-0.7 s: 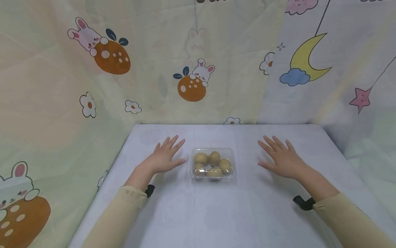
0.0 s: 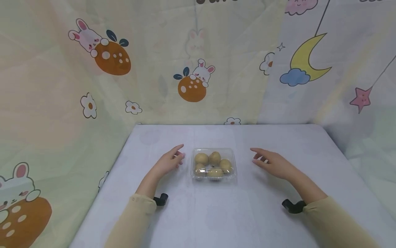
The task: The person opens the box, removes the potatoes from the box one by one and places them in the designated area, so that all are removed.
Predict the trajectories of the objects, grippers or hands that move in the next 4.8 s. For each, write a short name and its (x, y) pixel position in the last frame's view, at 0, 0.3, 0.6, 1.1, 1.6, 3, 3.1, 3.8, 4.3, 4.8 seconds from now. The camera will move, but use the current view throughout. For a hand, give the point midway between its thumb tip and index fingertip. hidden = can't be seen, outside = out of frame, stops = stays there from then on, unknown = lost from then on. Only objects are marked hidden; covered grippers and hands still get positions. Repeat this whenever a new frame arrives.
left hand: (185, 150) (187, 155) (190, 160) (192, 163) stops
right hand: (254, 157) (246, 158) (239, 157) (236, 158) stops

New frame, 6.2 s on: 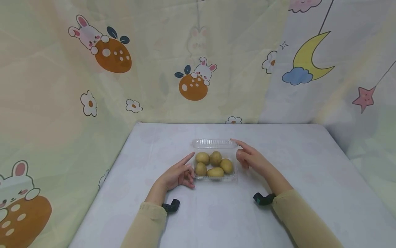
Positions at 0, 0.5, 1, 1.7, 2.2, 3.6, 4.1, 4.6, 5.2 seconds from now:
right hand: (236, 147) (233, 137) (232, 135) (231, 144) (232, 147) (219, 155) (216, 158) stops

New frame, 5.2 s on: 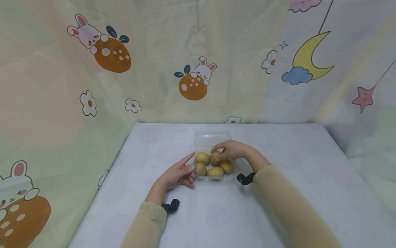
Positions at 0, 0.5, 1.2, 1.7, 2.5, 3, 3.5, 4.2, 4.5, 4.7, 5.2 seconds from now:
small yellow potato: (215, 158) (224, 148) (248, 148) (250, 152) (251, 153) (252, 154) stops
right hand: (215, 157) (225, 149) (249, 148) (252, 152) (254, 153) (255, 152) (255, 152) (251, 143) (237, 147) (228, 150) (212, 154)

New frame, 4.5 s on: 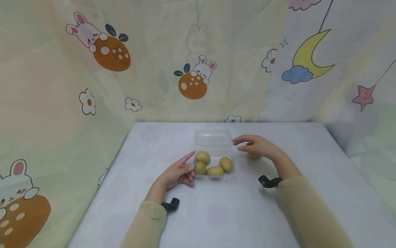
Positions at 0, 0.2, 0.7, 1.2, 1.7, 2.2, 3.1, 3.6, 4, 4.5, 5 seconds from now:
small yellow potato: (203, 157) (203, 157) (203, 157) (203, 157) (203, 158) (202, 158) (203, 158) (204, 157) (210, 153) (231, 145) (256, 143)
right hand: (237, 146) (228, 149) (212, 153) (205, 157) (205, 158) (203, 159) (203, 159) (203, 159) (210, 153) (232, 145) (258, 142)

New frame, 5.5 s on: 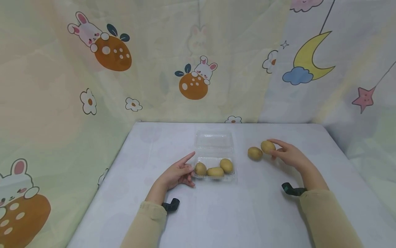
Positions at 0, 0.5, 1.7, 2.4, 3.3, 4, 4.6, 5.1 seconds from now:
right hand: (271, 145) (272, 150) (272, 150) (254, 148) (214, 160) (203, 167) stops

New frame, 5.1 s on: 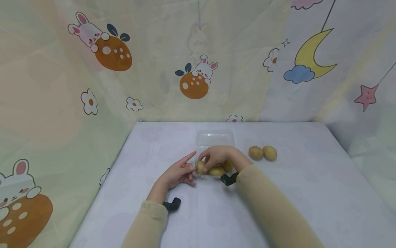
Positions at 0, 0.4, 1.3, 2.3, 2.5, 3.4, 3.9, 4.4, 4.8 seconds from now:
small brownish potato: (201, 167) (202, 165) (225, 150) (282, 147) (284, 148) (285, 153) (286, 154) (287, 156) (288, 157)
right hand: (202, 169) (203, 165) (228, 151) (286, 147) (288, 149) (289, 152) (290, 153) (290, 153) (289, 147)

